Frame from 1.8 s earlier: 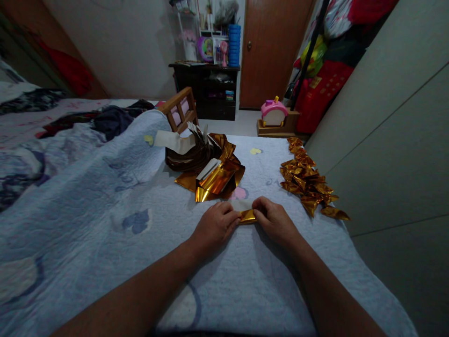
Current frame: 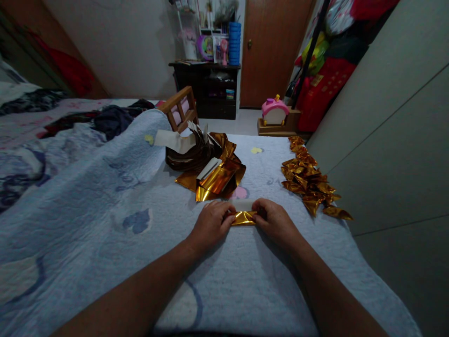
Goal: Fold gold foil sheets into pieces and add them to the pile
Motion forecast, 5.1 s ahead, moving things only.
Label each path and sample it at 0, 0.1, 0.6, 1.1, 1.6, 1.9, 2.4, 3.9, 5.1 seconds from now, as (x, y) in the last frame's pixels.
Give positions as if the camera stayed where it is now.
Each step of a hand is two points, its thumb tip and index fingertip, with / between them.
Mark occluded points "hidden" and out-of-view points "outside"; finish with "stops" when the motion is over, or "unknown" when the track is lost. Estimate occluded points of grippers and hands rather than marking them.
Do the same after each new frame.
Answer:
left hand: (233, 216)/(235, 216) (233, 216)/(235, 216) (233, 218)/(234, 221) (232, 218)/(233, 221) (235, 222)/(236, 226) (235, 225)/(236, 227) (237, 229)/(237, 233) (232, 220)/(234, 223) (230, 218)/(228, 218)
right hand: (255, 216)/(253, 214) (255, 216)/(253, 214) (256, 216)/(253, 214) (258, 218)/(252, 214) (258, 217)/(253, 213) (258, 219)/(253, 213) (257, 206)/(255, 216) (254, 213)/(253, 217) (254, 214)/(254, 216)

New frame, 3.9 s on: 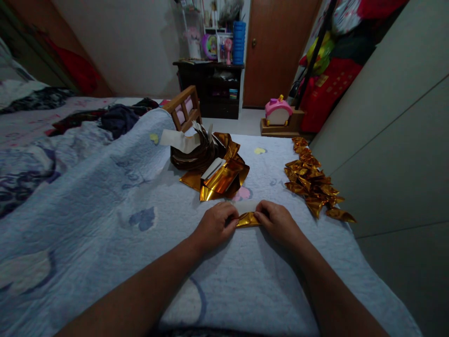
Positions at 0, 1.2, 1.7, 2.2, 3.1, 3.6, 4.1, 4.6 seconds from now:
gold foil sheet with white backing: (247, 218) (245, 218) (248, 208) stops
left hand: (235, 220)/(238, 222) (233, 217)/(232, 218) (237, 214)/(233, 213) (239, 214)/(238, 211) (239, 212)/(237, 213) (239, 211)/(237, 211) (239, 212)/(236, 213) (238, 209)/(234, 212)
right hand: (257, 214)/(256, 217) (257, 215)/(257, 216) (255, 212)/(256, 200) (256, 211)/(252, 208) stops

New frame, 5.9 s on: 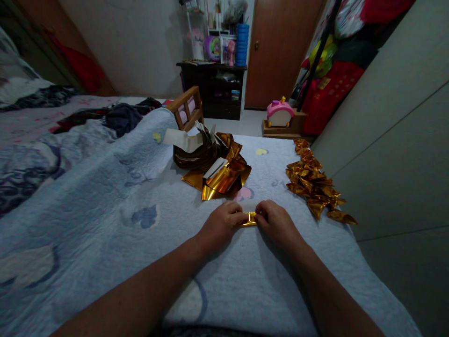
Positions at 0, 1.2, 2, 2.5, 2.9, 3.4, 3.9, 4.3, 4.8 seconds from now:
right hand: (259, 216)/(256, 216) (258, 214)/(257, 216) (258, 213)/(255, 216) (260, 214)/(256, 215) (259, 214)/(256, 215) (259, 213)/(256, 215) (258, 214)/(256, 215) (255, 215)/(254, 216) (250, 216)/(247, 218)

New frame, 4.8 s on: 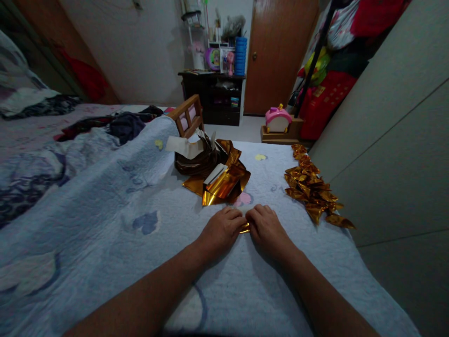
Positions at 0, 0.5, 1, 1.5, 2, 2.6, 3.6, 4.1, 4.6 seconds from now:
left hand: (245, 227)/(248, 225) (240, 231)/(247, 222) (239, 232)/(245, 223) (240, 231)/(246, 223) (239, 230)/(243, 219) (234, 217)/(234, 219) (236, 222)/(230, 216) (243, 230)/(246, 231) (239, 222)/(246, 223)
right hand: (250, 221)/(247, 223) (241, 225)/(246, 221) (249, 225)/(253, 204) (264, 221)/(264, 199) (248, 227)/(244, 229) (247, 231)/(246, 230) (255, 221)/(253, 225) (253, 223)/(251, 225) (259, 210)/(257, 208)

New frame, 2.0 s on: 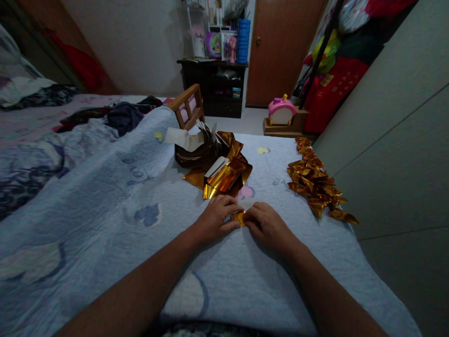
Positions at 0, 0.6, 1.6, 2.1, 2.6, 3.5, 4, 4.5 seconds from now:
gold foil sheet with white backing: (240, 216) (240, 217) (244, 219) (249, 220) (249, 222) stops
left hand: (240, 223)/(244, 212) (235, 211)/(235, 212) (237, 215)/(232, 209) (244, 223)/(247, 224) (240, 215)/(247, 216) (242, 220)/(249, 222) (250, 230)/(257, 223) (249, 231)/(255, 219)
right hand: (249, 221)/(245, 223) (248, 224)/(247, 223) (256, 214)/(254, 219) (254, 217)/(252, 218) (260, 203)/(258, 202) (258, 209)/(257, 200) (262, 214)/(258, 215) (258, 223)/(258, 227)

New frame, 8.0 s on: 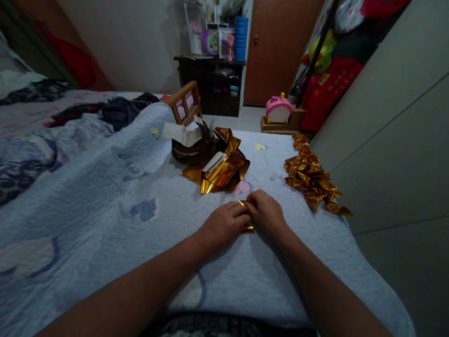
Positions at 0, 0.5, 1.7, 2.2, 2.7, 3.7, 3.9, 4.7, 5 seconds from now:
right hand: (248, 203)/(247, 204) (249, 202)/(248, 205) (249, 204)/(248, 206) (251, 203)/(250, 205) (251, 203)/(249, 206) (252, 203)/(249, 202) (252, 203)/(246, 199) (246, 211)/(240, 211) (244, 213)/(241, 210)

